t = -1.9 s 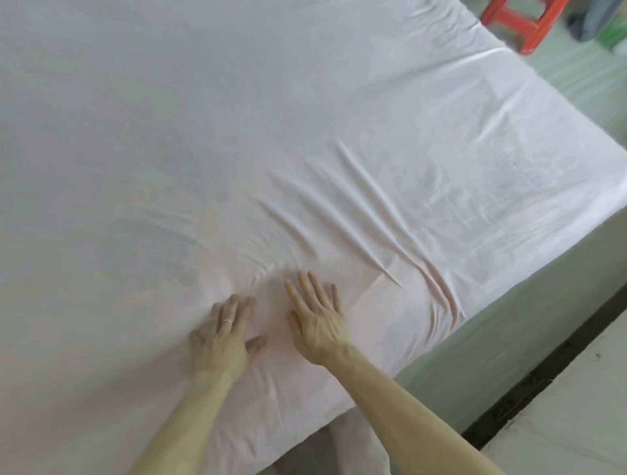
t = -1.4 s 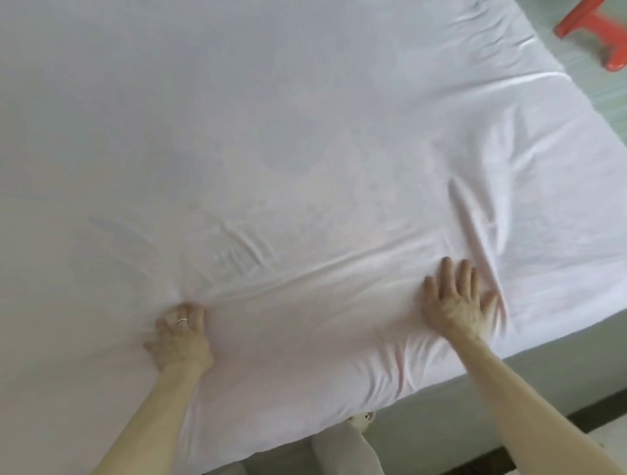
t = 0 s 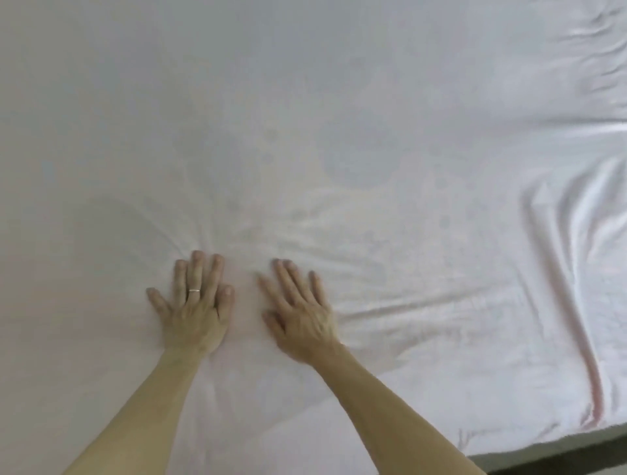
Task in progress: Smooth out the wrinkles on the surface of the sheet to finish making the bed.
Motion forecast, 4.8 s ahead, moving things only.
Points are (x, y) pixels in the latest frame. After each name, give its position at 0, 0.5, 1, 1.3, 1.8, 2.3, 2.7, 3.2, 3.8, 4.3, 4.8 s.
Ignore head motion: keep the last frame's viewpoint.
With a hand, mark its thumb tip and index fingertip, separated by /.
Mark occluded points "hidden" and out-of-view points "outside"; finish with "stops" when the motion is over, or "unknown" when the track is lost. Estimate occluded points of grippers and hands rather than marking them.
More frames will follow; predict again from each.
pale pink bed sheet: (294, 206) (349, 206) (534, 215) (588, 231) outside (618, 184) (607, 174) outside (575, 188) (574, 157) (553, 149)
left hand: (225, 290)/(213, 259) (378, 299)/(373, 266) (463, 307)/(441, 279) (604, 362)/(588, 327) outside outside outside outside outside outside outside/(599, 227)
right hand: (271, 313)/(269, 278) (486, 310)/(500, 285) outside outside outside outside outside outside outside outside outside/(626, 204)

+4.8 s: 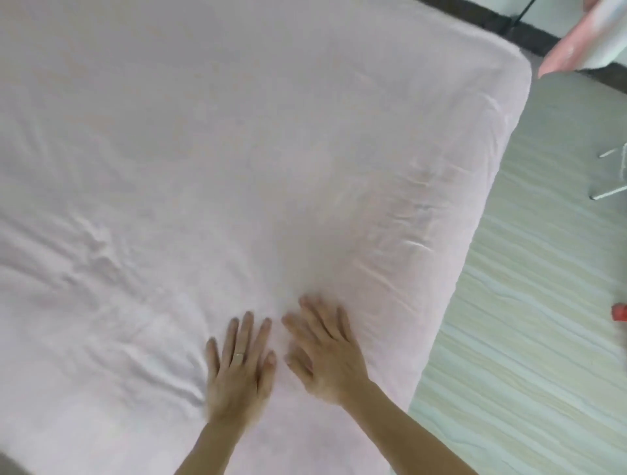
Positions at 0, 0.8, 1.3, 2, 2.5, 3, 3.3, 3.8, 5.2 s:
pale pink bed sheet: (235, 206) (220, 239) (204, 241) (253, 179) (299, 139) (329, 94) (343, 90) (380, 67) (431, 16)
left hand: (266, 356)/(260, 322) outside outside (313, 333)/(284, 322) (397, 238)/(371, 224) (421, 169)/(402, 160) (419, 172)/(399, 162) (452, 106)/(436, 97) (497, 41)/(476, 36)
right hand: (292, 351)/(291, 315) (303, 387)/(296, 348) (311, 385)/(309, 340) (412, 232)/(401, 207) (419, 220)/(402, 202) (446, 166)/(433, 148) (507, 108)/(502, 95) (491, 102)/(483, 90) (505, 38)/(499, 57)

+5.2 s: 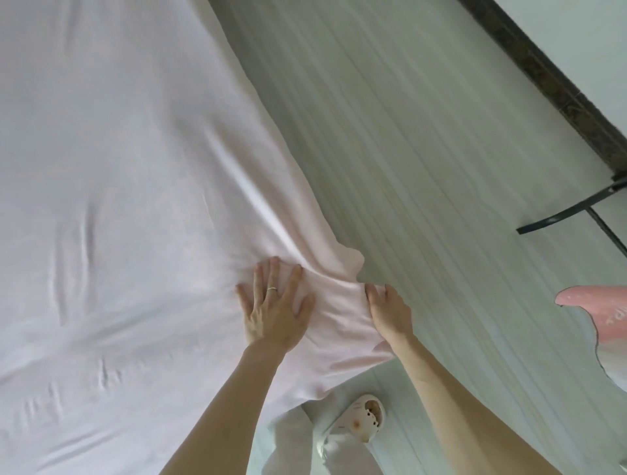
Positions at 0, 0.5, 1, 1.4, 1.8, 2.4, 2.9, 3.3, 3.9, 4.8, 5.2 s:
pale pink bed sheet: (137, 235) (101, 171) (138, 186) (159, 196) (186, 230) (198, 255) (193, 255) (174, 251) (157, 259) (173, 283) (121, 283)
left hand: (310, 292)/(295, 261) (278, 228)/(271, 214) (280, 223)/(268, 203) (307, 215)/(282, 201) (315, 225)/(299, 204) (301, 211)/(279, 189) (297, 210)/(281, 191) (282, 241)/(263, 219) (346, 333)/(341, 363) (398, 365)/(409, 375) (331, 343)/(330, 343)
right hand: (371, 279)/(380, 288) (316, 210)/(319, 233) (310, 218)/(309, 236) (363, 186)/(369, 204) (366, 201)/(370, 222) (327, 230)/(324, 241) (377, 260)/(376, 275) (382, 252)/(383, 257) (326, 255)/(341, 263) (398, 343)/(420, 336) (368, 303)/(379, 300)

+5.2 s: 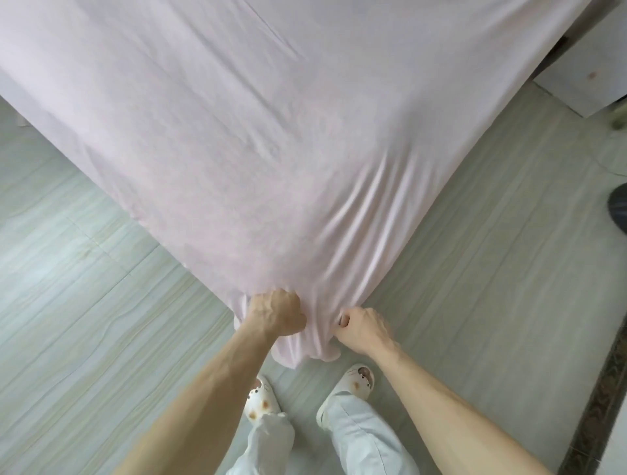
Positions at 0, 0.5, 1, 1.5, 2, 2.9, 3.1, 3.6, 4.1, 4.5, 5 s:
pale pink bed sheet: (284, 127) (320, 109) (361, 62) (401, 29) outside (433, 31) (447, 16) outside outside outside outside
left hand: (296, 308)/(293, 308) (331, 237)/(330, 213) (407, 163)/(405, 141) (426, 149)/(421, 137) (465, 107)/(466, 91) (487, 98)/(488, 83) (498, 87)/(496, 72) (508, 46)/(504, 32) (518, 6)/outside (523, 0)/outside outside
right hand: (339, 326)/(346, 335) (407, 231)/(419, 218) (442, 184)/(432, 192) (449, 186)/(442, 186) (463, 150)/(444, 159) (502, 162)/(482, 174) (507, 155)/(493, 167) (531, 63)/(531, 84) (536, 68)/(528, 72) (555, 58)/(537, 64) (547, 43)/(528, 51)

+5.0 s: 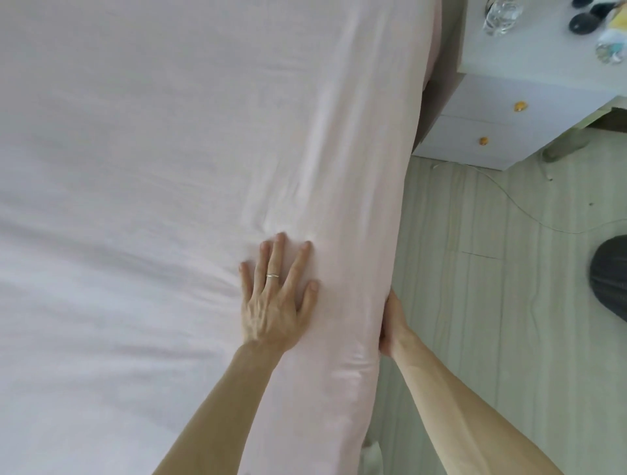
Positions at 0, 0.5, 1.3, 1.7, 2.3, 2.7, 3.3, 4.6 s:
pale pink bed sheet: (196, 215) (232, 148) (299, 78) (279, 70) (245, 18) (167, 52) (168, 129) (68, 224)
left hand: (311, 284)/(301, 247) (359, 212)/(355, 175) (405, 107)/(399, 69) (403, 108)/(396, 74) (336, 39)/(326, 7) (273, 100)/(248, 86) (343, 259)/(297, 267) (187, 247)/(150, 242)
right hand: (373, 281)/(353, 291) (405, 268)/(398, 269) (404, 166)/(396, 173) (403, 164)/(398, 173) (429, 23)/(428, 40) (355, 15)/outside (376, 117)/(343, 85) (208, 168)/(194, 140)

